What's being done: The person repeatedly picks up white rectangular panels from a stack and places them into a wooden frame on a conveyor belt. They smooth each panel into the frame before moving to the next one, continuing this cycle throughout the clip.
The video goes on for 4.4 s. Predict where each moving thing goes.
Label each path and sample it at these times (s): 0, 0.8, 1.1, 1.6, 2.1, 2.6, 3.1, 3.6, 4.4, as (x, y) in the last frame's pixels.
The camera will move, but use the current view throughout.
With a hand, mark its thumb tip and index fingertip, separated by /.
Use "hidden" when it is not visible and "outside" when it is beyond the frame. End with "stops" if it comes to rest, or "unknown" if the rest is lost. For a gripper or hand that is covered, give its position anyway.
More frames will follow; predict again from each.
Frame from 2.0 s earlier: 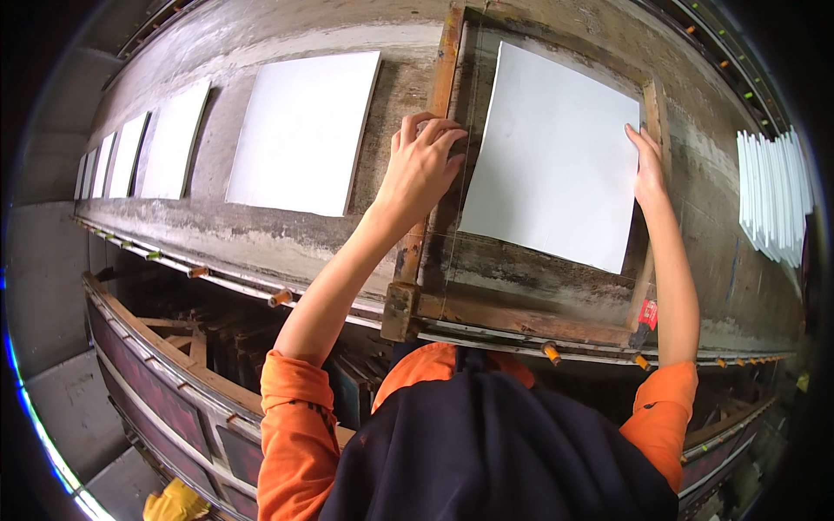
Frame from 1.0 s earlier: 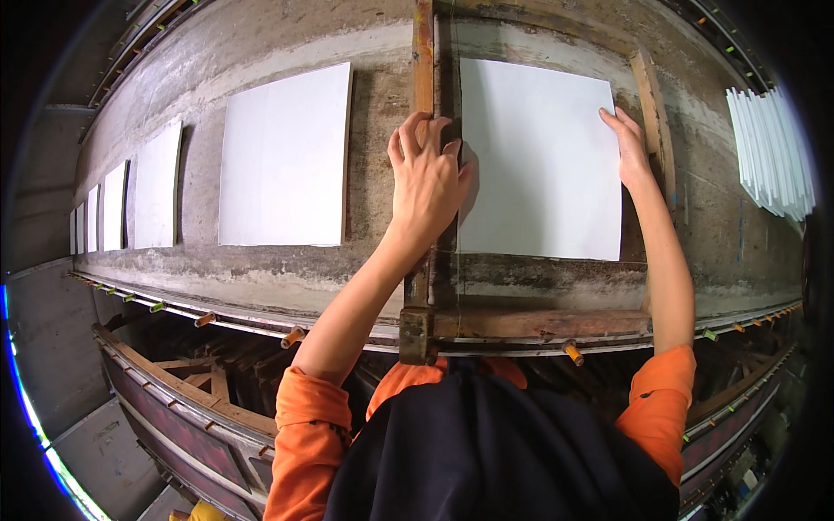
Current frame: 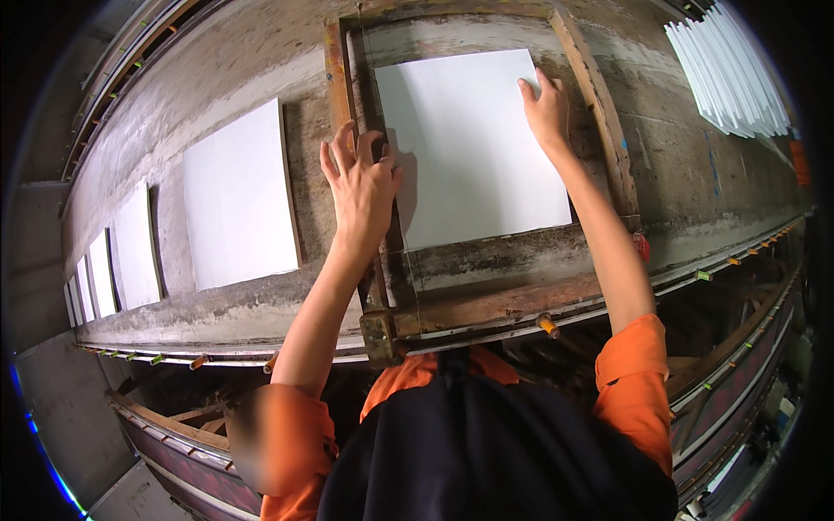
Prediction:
left hand: (393, 173)/(388, 158) (420, 173)/(411, 135) (445, 139)/(401, 102) (444, 71)/(413, 43) (434, 86)/(378, 64) (467, 169)/(418, 124) (472, 181)/(426, 139) (455, 124)/(392, 86) (472, 242)/(447, 184)
right hand: (517, 82)/(535, 71) (506, 84)/(525, 61) (491, 91)/(508, 59) (445, 64)/(446, 35) (501, 58)/(518, 36) (516, 142)/(536, 107) (489, 183)/(493, 138) unknown

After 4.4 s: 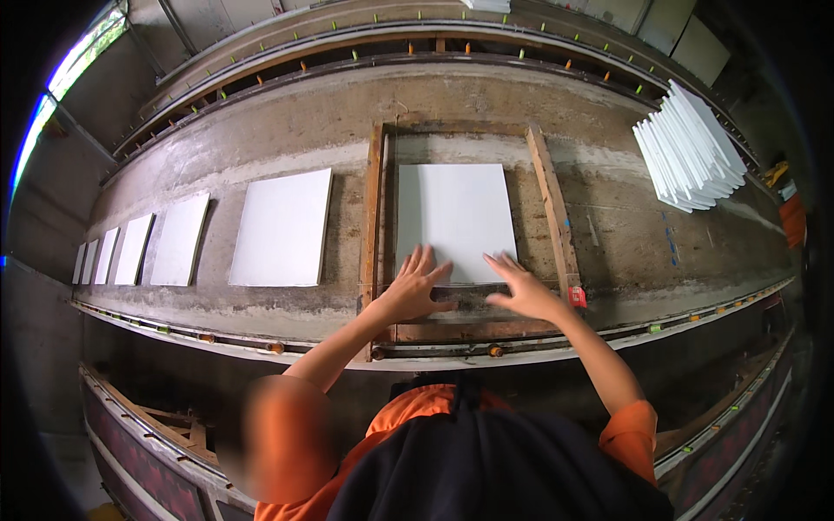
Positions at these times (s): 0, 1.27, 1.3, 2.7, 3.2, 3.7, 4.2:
rectangular wooden frame: (467, 224) (595, 202) (593, 206) (612, 232) stops
left hand: (450, 295)/(438, 250) (537, 209)/(513, 185) (539, 213)/(515, 190) (563, 244)/(558, 212) (639, 230)/(620, 194) (717, 157)/(705, 135) (713, 157)/(705, 134)
right hand: (488, 299)/(489, 254) (642, 230)/(658, 205) (642, 233)/(657, 208) (656, 251)/(668, 233) (688, 245)/(684, 231) (746, 172)/(741, 162) (744, 164)/(754, 154)

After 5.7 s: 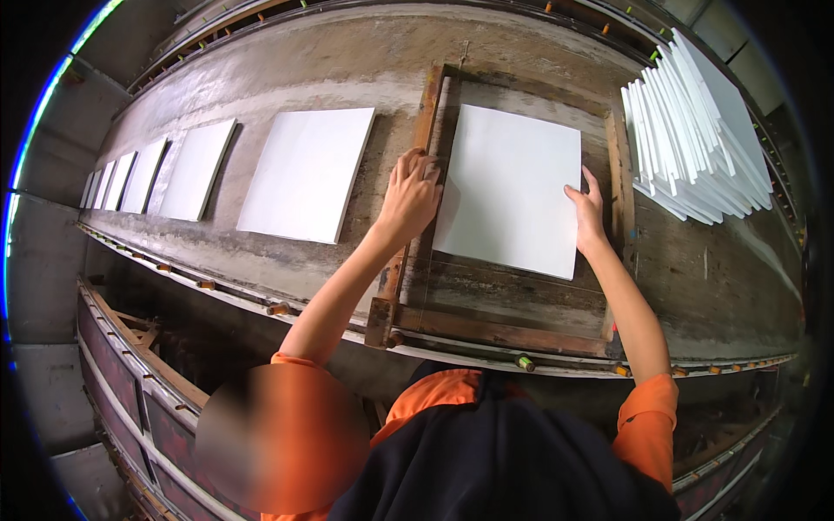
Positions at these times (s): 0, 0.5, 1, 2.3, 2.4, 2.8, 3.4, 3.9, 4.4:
left hand: (437, 187)/(435, 169) (447, 192)/(437, 186) (447, 201)/(443, 188) (436, 208)/(433, 194) (443, 211)/(437, 194) (495, 234)/(481, 187) (511, 153)/(482, 115) (494, 167)/(463, 131) (505, 147)/(464, 108)
right hand: (566, 187)/(577, 168) (569, 196)/(580, 175) (563, 196)/(573, 176) (549, 202)/(569, 181) (542, 200)/(560, 176) (526, 210)/(539, 179) (511, 173)/(517, 133) (540, 167)/(557, 140) (542, 146)/(562, 121)

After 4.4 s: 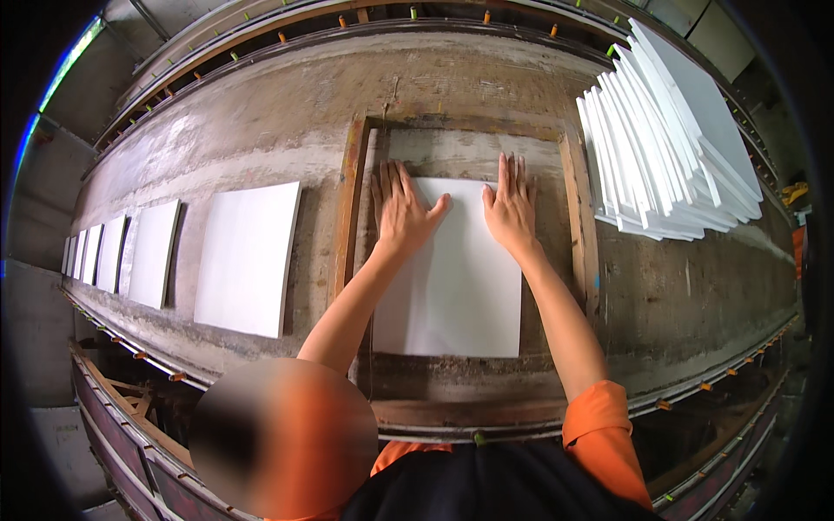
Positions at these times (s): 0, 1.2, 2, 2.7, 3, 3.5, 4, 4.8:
stack of white panels: (666, 139) (666, 139) (666, 139) (666, 139) (666, 139) (666, 139) (666, 139) (599, 124)
left hand: (445, 199)/(396, 162) (455, 203)/(430, 165) (439, 290)/(394, 246) (447, 332)/(412, 296) (433, 342)/(406, 319) (473, 327)/(448, 300) (601, 237)/(580, 214) (552, 187)/(529, 189)
right hand: (488, 190)/(508, 157) (467, 194)/(470, 156) (492, 261)/(527, 231) (478, 320)/(489, 304) (479, 351)/(489, 338) (485, 348)/(489, 322) (686, 274)/(682, 261) (641, 227)/(643, 217)

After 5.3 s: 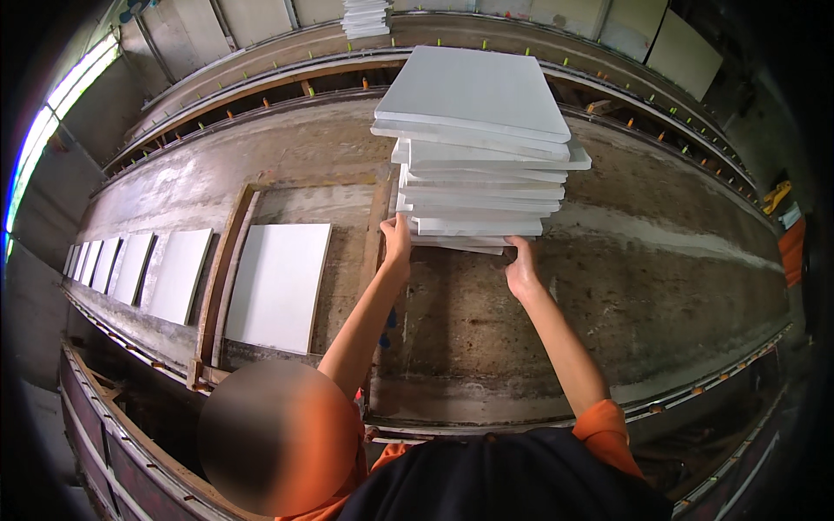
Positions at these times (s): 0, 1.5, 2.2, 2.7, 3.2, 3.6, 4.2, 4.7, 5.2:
stack of white panels: (477, 156) (501, 137) (519, 142) (524, 143) (519, 153) (531, 160) (649, 174) (655, 165) (661, 165)
left hand: (399, 213)/(399, 220) (424, 153)/(404, 165) (432, 162)/(436, 175) (444, 171)/(444, 184) (434, 196)/(438, 204) (436, 205)/(434, 199) (584, 192)/(574, 187) (610, 184)/(600, 177) (616, 188)/(606, 183)
right hand: (507, 239)/(510, 236) (563, 181)/(549, 182) (584, 187)/(574, 187) (591, 186)/(578, 184) (585, 188)/(569, 193) (595, 203)/(578, 202) (686, 218)/(669, 213) (682, 202)/(672, 198) (687, 200)/(677, 198)

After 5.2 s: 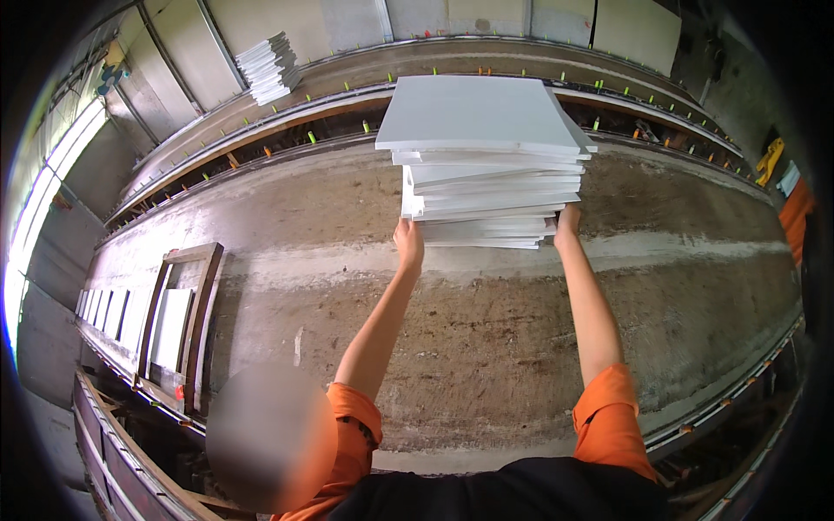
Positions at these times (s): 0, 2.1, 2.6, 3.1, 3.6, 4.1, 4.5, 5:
rectangular wooden frame: (176, 326) (176, 326) (167, 324) (163, 292) (242, 335) (257, 346) (260, 342) (251, 351)
stack of white panels: (486, 163) (460, 165) stops
left hand: (411, 215)/(411, 211) (155, 346)/(145, 331) (150, 327)/(149, 322) (149, 303)/(142, 283) (203, 341)/(194, 323) (213, 347)/(204, 331) (219, 345)/(208, 325) (211, 354)/(201, 337)
right hand: (563, 194)/(555, 194) (199, 358)/(210, 324) (195, 337)/(189, 303) (195, 311)/(171, 270) (314, 354)/(306, 320) (322, 348)/(317, 312) (320, 350)/(308, 321) (324, 360)/(311, 333)

